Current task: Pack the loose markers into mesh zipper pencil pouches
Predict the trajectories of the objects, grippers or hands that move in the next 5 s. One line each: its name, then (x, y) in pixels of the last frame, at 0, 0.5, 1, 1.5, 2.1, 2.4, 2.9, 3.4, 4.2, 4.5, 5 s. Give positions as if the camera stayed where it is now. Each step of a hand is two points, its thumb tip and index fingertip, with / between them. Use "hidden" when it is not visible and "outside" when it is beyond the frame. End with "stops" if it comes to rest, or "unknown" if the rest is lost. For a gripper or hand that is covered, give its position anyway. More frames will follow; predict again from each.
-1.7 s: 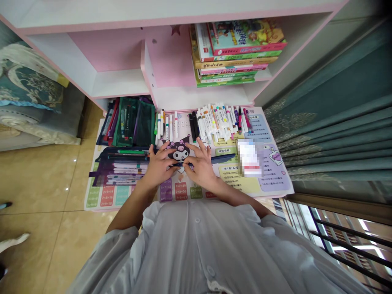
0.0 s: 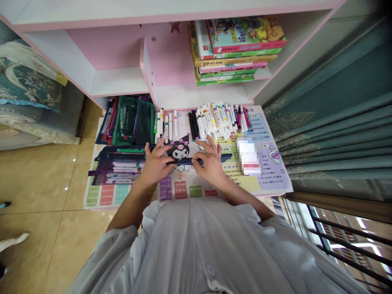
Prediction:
right hand: (195, 160)/(194, 164) (200, 158)/(200, 162) (203, 157)/(204, 162) (210, 155)/(209, 159) (214, 154)/(213, 158) (218, 153)/(217, 157) (220, 152)/(219, 156) (224, 151)/(224, 155) (227, 150)/(227, 153) (229, 149)/(228, 152) (231, 148)/(230, 152)

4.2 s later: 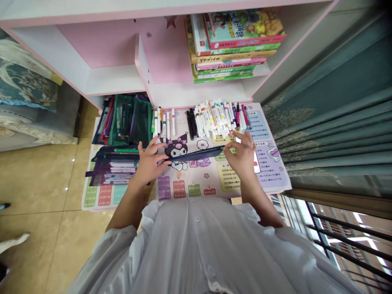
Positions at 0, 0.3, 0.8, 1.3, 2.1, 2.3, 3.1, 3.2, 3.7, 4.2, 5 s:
dark blue mesh zipper pouch: (197, 154) (197, 154) (197, 154) (197, 156) (189, 160) (185, 163) stops
white marker with pink band: (173, 123) (173, 123) (173, 123) (173, 123) (173, 123) (173, 123) (173, 123) (173, 123) (173, 123) (174, 122) (178, 154)
left hand: (170, 160)/(168, 161) (170, 160)/(168, 161) (170, 160)/(168, 161) (172, 163)/(169, 164) (184, 182)/(178, 182) (184, 174)/(179, 174) (173, 161)/(171, 167) stops
right hand: (226, 148)/(225, 152) (227, 147)/(227, 151) (229, 147)/(229, 150) (226, 149)/(227, 154) (194, 158)/(194, 163) (189, 161)/(190, 167) (193, 161)/(194, 165) (191, 161)/(193, 164) (178, 128)/(182, 130) (172, 126)/(177, 122) (182, 163)/(183, 164)

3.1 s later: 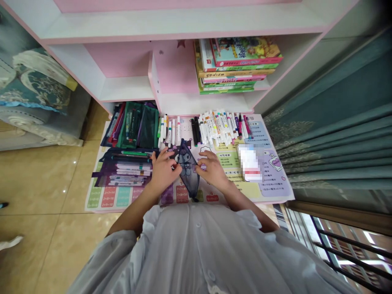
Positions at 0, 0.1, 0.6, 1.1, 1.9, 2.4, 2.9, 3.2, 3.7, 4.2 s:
white marker with pink band: (179, 131) (179, 131) (179, 131) (179, 128) (184, 158) (183, 165) (184, 165) (184, 165) (184, 165) hidden
white marker with pale band: (173, 133) (173, 133) (173, 133) (173, 133) (173, 133) (173, 133) (173, 133) (173, 133) (182, 122) (189, 150)
right hand: (197, 166)/(198, 170) (195, 166)/(197, 169) (184, 134)/(187, 136) (178, 132)/(182, 128) (186, 168)/(187, 169) (184, 165)/(185, 166) (178, 131)/(181, 131) (170, 132)/(179, 126) (180, 129)/(183, 130) (190, 156)/(192, 161)

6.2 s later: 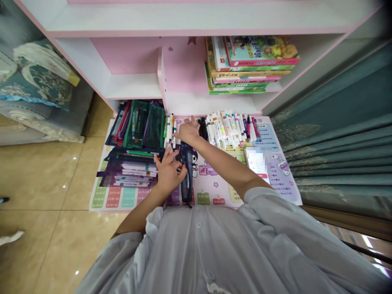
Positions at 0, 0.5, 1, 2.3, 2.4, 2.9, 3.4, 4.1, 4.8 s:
white marker with teal band: (175, 133) (177, 128) (191, 135) (193, 167) (193, 167) (193, 167) (193, 167) hidden hidden
white marker with yellow band: (171, 128) (171, 128) (171, 128) (171, 128) (171, 128) (171, 128) (173, 124) (194, 158) (187, 163)
right hand: (172, 134)/(180, 129) (176, 134)/(181, 128) (190, 145)/(192, 149) (192, 158)/(193, 158) (191, 148)/(193, 148) (171, 130)/(175, 123) (171, 130)/(176, 121) (196, 169)/(199, 172) (189, 171)/(188, 168)

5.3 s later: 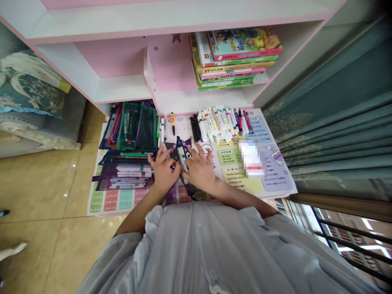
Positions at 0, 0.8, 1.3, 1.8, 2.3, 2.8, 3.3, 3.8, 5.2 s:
yellow and black pen: (173, 124) (173, 123) (176, 119) (184, 153) (185, 161) stops
green and white marker: (159, 128) (159, 128) (159, 128) (159, 128) (159, 128) (159, 128) (159, 128) (159, 128) (183, 161)
right hand: (183, 168)/(184, 164) (171, 128)/(177, 123) (175, 124)/(177, 122) (186, 161)/(189, 165) (185, 168)/(186, 166) (176, 135)/(179, 134) (161, 129)/(164, 123) (158, 131)/(162, 121) (184, 166)/(185, 165)

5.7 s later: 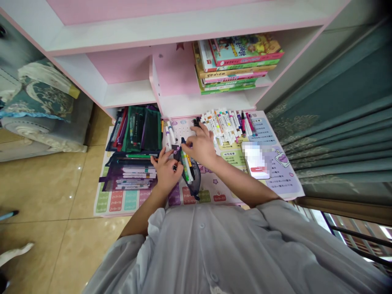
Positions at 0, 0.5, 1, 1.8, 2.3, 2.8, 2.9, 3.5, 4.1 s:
yellow and black pen: (162, 131) (162, 131) (161, 132) (163, 129) (167, 124) (189, 156) (188, 161) (190, 165) (190, 165)
right hand: (182, 145)/(185, 148) (164, 132)/(164, 125) (161, 130)/(164, 122) (163, 131)/(167, 123) (164, 123)/(170, 119) (188, 161)/(189, 164) (188, 166)/(189, 168) (183, 144)/(184, 146) (171, 134)/(174, 126)

